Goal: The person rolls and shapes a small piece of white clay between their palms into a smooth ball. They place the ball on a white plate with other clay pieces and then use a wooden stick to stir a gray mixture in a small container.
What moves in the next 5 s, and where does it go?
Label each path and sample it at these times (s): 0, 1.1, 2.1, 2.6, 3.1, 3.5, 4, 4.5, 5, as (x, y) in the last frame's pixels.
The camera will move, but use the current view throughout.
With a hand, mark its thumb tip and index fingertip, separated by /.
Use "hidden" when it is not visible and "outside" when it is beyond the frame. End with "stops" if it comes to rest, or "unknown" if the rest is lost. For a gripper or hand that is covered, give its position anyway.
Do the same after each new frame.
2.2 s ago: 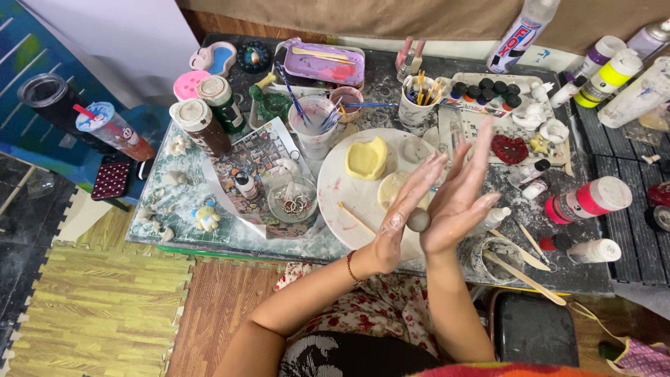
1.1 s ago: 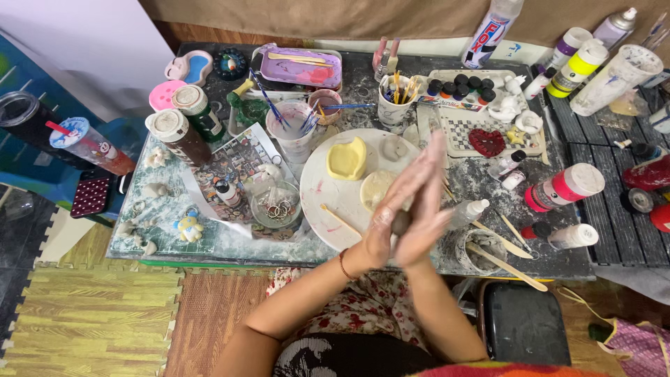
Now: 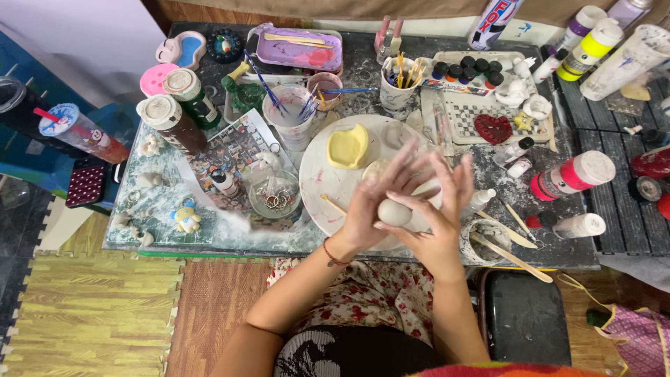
smooth gray-white clay ball: (395, 212) (407, 232) (385, 230) (402, 232) (394, 228) (390, 227) (400, 227) (387, 228) (382, 234)
left hand: (368, 175)/(411, 144) (411, 254)/(420, 224) (370, 185)/(415, 174) (401, 247)/(411, 225) (367, 189)/(414, 172) (368, 181)/(419, 175) (402, 248)/(406, 201) (368, 187)/(414, 187) (364, 201)/(393, 159)
right hand: (378, 225)/(392, 198) (395, 240)/(400, 212) (378, 247)/(386, 213) (395, 244)/(404, 220) (384, 243)/(395, 210) (383, 239)/(395, 209) (392, 239)/(394, 216) (378, 254)/(391, 196) (424, 242)/(397, 168)

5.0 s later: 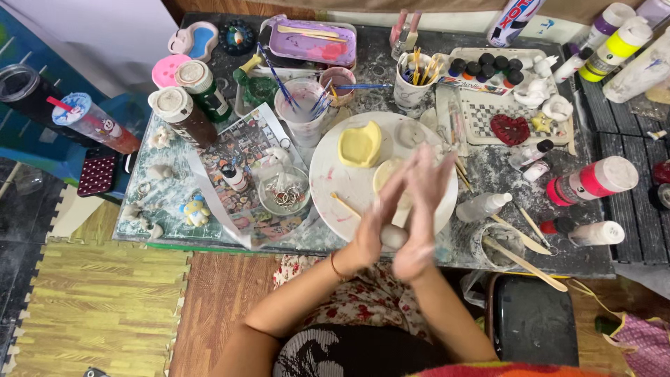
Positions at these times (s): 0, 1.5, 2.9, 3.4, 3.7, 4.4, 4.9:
smooth gray-white clay ball: (394, 237) (394, 219) (388, 216) (390, 215) (404, 225) (413, 237) (405, 236)
left hand: (376, 202)/(407, 160) (385, 184)/(421, 181) (365, 192)/(383, 139) (373, 187)/(401, 157) (377, 191)/(414, 159) (379, 183)/(426, 171) (387, 200)/(413, 156)
right hand: (437, 247)/(412, 170) (426, 215)/(409, 169) (417, 197)/(410, 129) (460, 202)/(439, 155) (389, 240)/(402, 209) (396, 248)/(406, 222) (445, 242)/(434, 157)

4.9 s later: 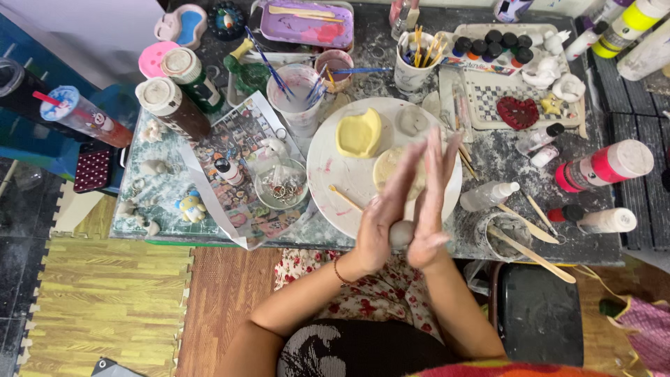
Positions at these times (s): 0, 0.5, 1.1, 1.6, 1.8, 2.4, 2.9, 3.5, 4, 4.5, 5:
smooth gray-white clay ball: (401, 234) (394, 226) (379, 223) (384, 219) (379, 225) (371, 225) (381, 200) (399, 207) (404, 221) (406, 235) (402, 245)
left hand: (381, 197)/(409, 147) (369, 197)/(398, 143) (346, 165)/(394, 148) (359, 186)/(398, 171) (363, 182)/(401, 164) (341, 194)/(372, 133) (357, 169)/(392, 148) (362, 185)/(402, 152) (413, 236)/(427, 195) (396, 239)/(428, 212) (391, 267)/(431, 202)
right hand: (442, 239)/(431, 148) (428, 223)/(428, 150) (377, 222)/(356, 159) (382, 241)/(387, 158) (381, 277)/(394, 196) (400, 258)/(411, 183) (405, 193)/(394, 137) (393, 225)/(403, 187) (402, 233)/(407, 204) (395, 249)/(403, 218) (391, 257)/(408, 226)

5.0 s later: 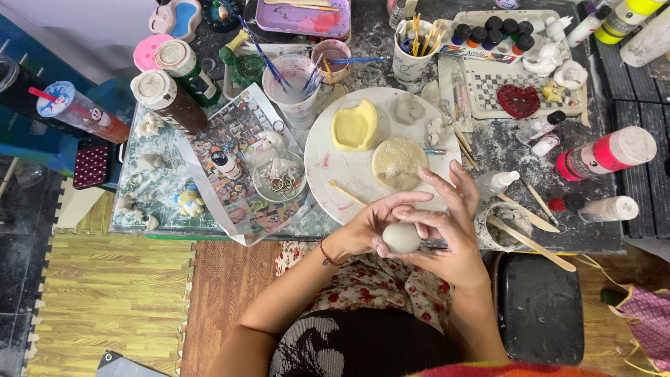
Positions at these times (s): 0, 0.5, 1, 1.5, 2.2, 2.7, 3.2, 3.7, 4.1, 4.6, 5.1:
smooth gray-white clay ball: (401, 238) (405, 246) (388, 233) (392, 229) (398, 222) (402, 223) (400, 226) (392, 223) (383, 227) (380, 201) (393, 218)
left hand: (389, 260)/(430, 195) (391, 270)/(430, 192) (367, 179)/(415, 157) (392, 201)/(430, 166) (381, 242)/(406, 177) (376, 201)/(422, 150) (398, 195)/(430, 152) (377, 199)/(410, 151) (364, 197)/(391, 138) (356, 164)/(397, 134) (373, 172)/(425, 155)
right hand: (390, 250)/(406, 219) (390, 261)/(408, 227) (388, 272)/(401, 197) (403, 284)/(388, 212) (460, 213)/(493, 133) (451, 237)/(464, 154) (455, 224)/(446, 138) (421, 222)/(431, 141) (402, 240)/(402, 158) (372, 218)/(387, 169) (393, 235)/(395, 200)

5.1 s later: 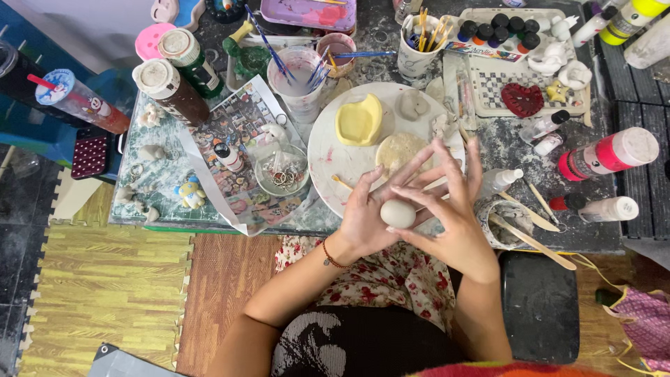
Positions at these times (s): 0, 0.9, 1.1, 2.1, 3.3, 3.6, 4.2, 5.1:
smooth gray-white clay ball: (398, 214) (417, 219) (413, 208) (386, 227) (419, 212) stops
left hand: (379, 167)/(431, 151) (418, 238)/(433, 192) (383, 178)/(433, 176) (374, 172)/(422, 146) (383, 199)/(397, 174) (368, 183)/(380, 158) (377, 152)/(388, 130) (452, 125)/(457, 116)
right hand: (397, 230)/(400, 195) (401, 228)/(412, 205) (395, 223)/(404, 192) (380, 248)/(389, 209) (405, 228)/(419, 199) (438, 199)/(448, 178) (430, 136)/(458, 105) (544, 202)/(560, 190)

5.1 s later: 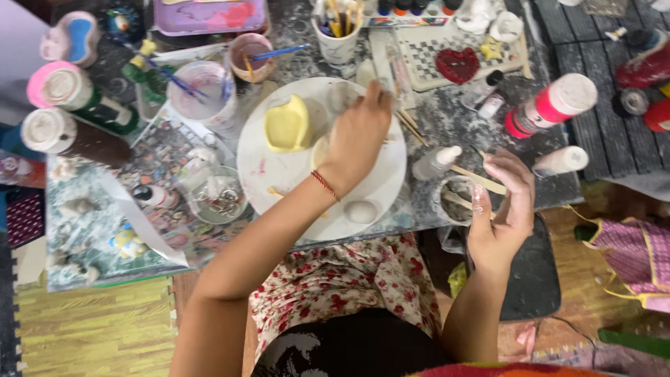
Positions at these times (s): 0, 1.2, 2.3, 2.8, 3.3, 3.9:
long flat wooden stick: (461, 202) (522, 224) (488, 208) (493, 219) (507, 191) (494, 207)
small cup of gray mixture: (459, 200) (466, 195) (472, 202) stops
left hand: (376, 115)/(379, 104) (465, 225)/(454, 167) (466, 236)/(464, 165) (469, 232)/(459, 169) stops
right hand: (475, 183)/(487, 167) (526, 224)/(533, 224) (484, 207)/(487, 204) (487, 221)/(501, 212) (505, 189)/(503, 194) (498, 216)/(501, 219)

